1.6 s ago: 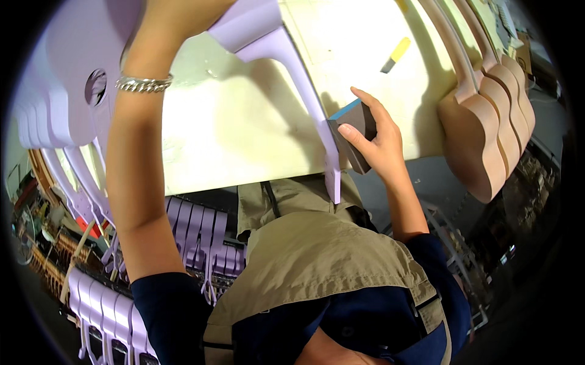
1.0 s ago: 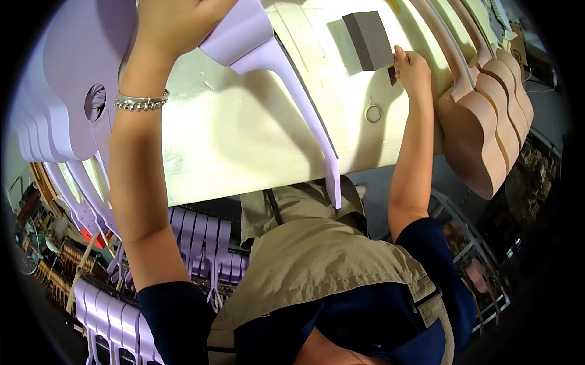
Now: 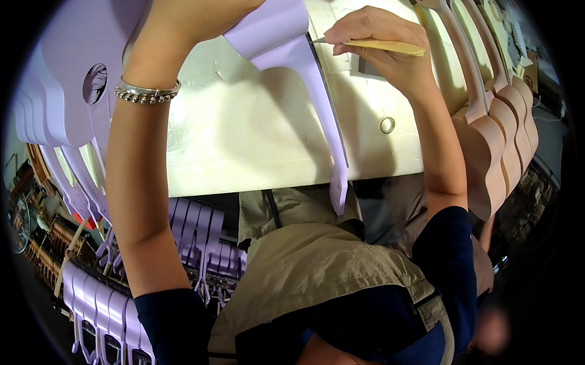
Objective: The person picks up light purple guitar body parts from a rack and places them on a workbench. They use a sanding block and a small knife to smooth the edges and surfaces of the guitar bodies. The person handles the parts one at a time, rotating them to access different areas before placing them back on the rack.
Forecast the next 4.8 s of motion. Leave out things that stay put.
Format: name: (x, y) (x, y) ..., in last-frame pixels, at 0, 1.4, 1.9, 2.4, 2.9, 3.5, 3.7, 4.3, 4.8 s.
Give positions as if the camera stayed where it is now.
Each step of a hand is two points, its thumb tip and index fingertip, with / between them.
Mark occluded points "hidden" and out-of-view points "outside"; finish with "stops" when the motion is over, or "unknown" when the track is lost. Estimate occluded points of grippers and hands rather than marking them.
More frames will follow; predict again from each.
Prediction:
light purple guitar body: (274, 36) (263, 35) (260, 35) (254, 13) outside (129, 275) (173, 300) (175, 345) (162, 330)
small yellow-handled knife: (373, 45) (368, 96) (374, 142) (406, 82) stops
left hand: outside outside outside (298, 82)/(329, 60) (383, 187)/(396, 181) (151, 303)/(141, 305) (150, 337)/(145, 334) outside (151, 363)/(159, 364)
right hand: (339, 46)/(337, 37) (340, 89)/(335, 82) (354, 131)/(353, 128) (360, 135)/(375, 101) (371, 177)/(376, 165) (146, 291)/(159, 279) (148, 280)/(158, 273) (161, 239)/(164, 240) (168, 242)/(170, 240)

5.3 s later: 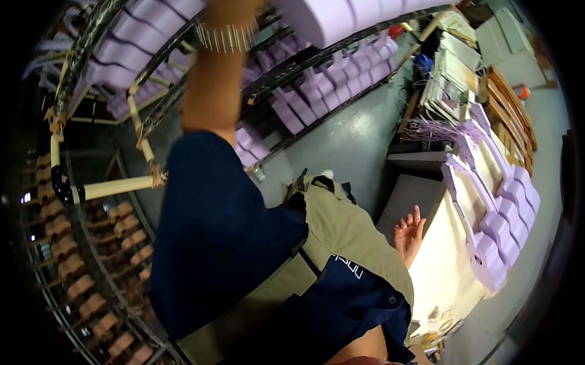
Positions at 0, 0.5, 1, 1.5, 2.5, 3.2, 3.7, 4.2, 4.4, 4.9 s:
light purple guitar body: hidden hidden (252, 123) (330, 177) (438, 285) (441, 294) (435, 284) (435, 287) (433, 282) (437, 265)
left hand: outside (254, 92)/(255, 94) (267, 105)/(266, 103) (292, 147)/(303, 145) (472, 253)/(473, 244) (482, 271)/(485, 262) (482, 283)/(488, 263) (462, 318)/(485, 280) (460, 314)/(483, 279) (471, 223)/(466, 209)
right hand: (424, 217)/(415, 204) (422, 217)/(412, 207) (409, 244)/(402, 233) (403, 248)/(396, 236) (409, 328)/(415, 303) (404, 334)/(412, 311) (406, 323)/(401, 303) (394, 298)/(399, 298) (386, 292)/(396, 295) (399, 300)/(416, 306)

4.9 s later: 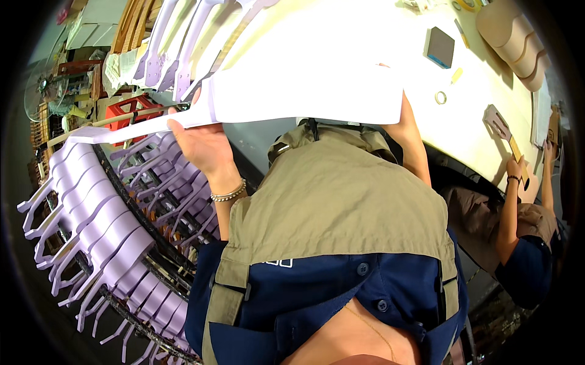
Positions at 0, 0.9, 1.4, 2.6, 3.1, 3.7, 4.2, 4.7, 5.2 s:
light purple guitar body: (265, 96) (269, 101) (276, 94) (411, 47) (326, 23) (292, 54) (293, 60) (328, 75) (349, 64)
left hand: (167, 121)/(182, 99) (212, 114)/(223, 103) (185, 79)/(176, 64) (459, 33)/(442, 10) outside (190, 50)/(209, 40) (207, 46)/(224, 32) (243, 59)/(268, 35) (232, 42)/(255, 13)
right hand: (366, 109)/(380, 70) (413, 106)/(379, 60) (359, 105)/(394, 56) (412, 86)/(432, 53) (414, 88)/(422, 74) (428, 100)/(392, 76) (426, 106)/(397, 88) (402, 119)/(413, 99) (391, 112)/(392, 96)

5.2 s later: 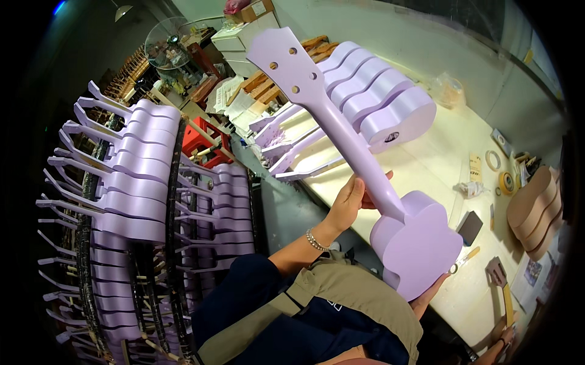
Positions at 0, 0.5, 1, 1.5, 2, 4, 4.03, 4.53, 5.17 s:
light purple guitar body: (402, 224) (407, 223) (394, 208) (389, 211) (375, 188) (414, 196) (415, 198) (436, 212) (432, 222)
left hand: (358, 177)/(375, 165) (366, 177)/(379, 160) (366, 158)/(386, 164) (404, 181)/(408, 169) (401, 159)/(393, 143) (426, 111)/(437, 122) (431, 115)/(442, 125) (434, 172)/(430, 164) (426, 203)/(428, 199)
right hand: (411, 269)/(417, 258) (406, 266)/(408, 257) (395, 283)/(400, 271) (410, 259)/(387, 258) (417, 259)/(389, 255) (456, 232)/(450, 219) (461, 228)/(454, 213) (468, 174)/(471, 155) (463, 198)/(466, 177)

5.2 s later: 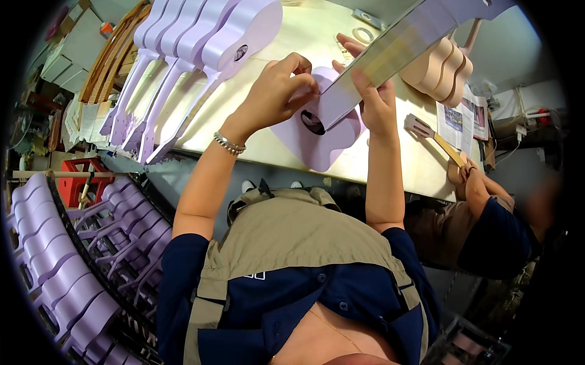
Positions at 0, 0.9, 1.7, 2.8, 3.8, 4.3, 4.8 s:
light purple guitar body: (331, 108) (314, 91) (316, 76) (380, 102) (314, 159) (307, 146) (319, 132)
small yellow-handled knife: (385, 124) (385, 124) (385, 124) (385, 124) (385, 124) (381, 132) (361, 95)
right hand: (355, 68)/(348, 47) (341, 43)/(317, 17) (327, 23)/(336, 3) (443, 65)/(424, 57) (387, 127)/(386, 118) (382, 138)/(382, 134) (353, 100)/(361, 97)

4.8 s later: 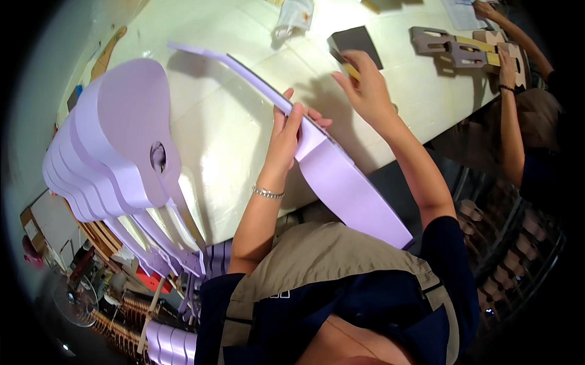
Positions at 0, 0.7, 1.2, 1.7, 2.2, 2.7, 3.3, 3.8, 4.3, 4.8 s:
light purple guitar body: (322, 157) (327, 165) stops
small yellow-handled knife: (346, 65) (364, 141) (354, 127) (338, 133) (319, 120) (323, 122) (336, 133) (331, 130) (334, 135) (338, 138)
left hand: (286, 98)/(295, 91) (295, 91)/(303, 93) (301, 92)/(305, 104) stops
right hand: (336, 73)/(345, 56) (354, 153)/(349, 147) (357, 132)/(353, 128) (354, 132)/(344, 127) (334, 116)/(322, 108) (343, 120)/(334, 116) (355, 131)/(348, 126) (349, 129)/(346, 125) (353, 134)/(351, 130) (355, 135)/(355, 133)

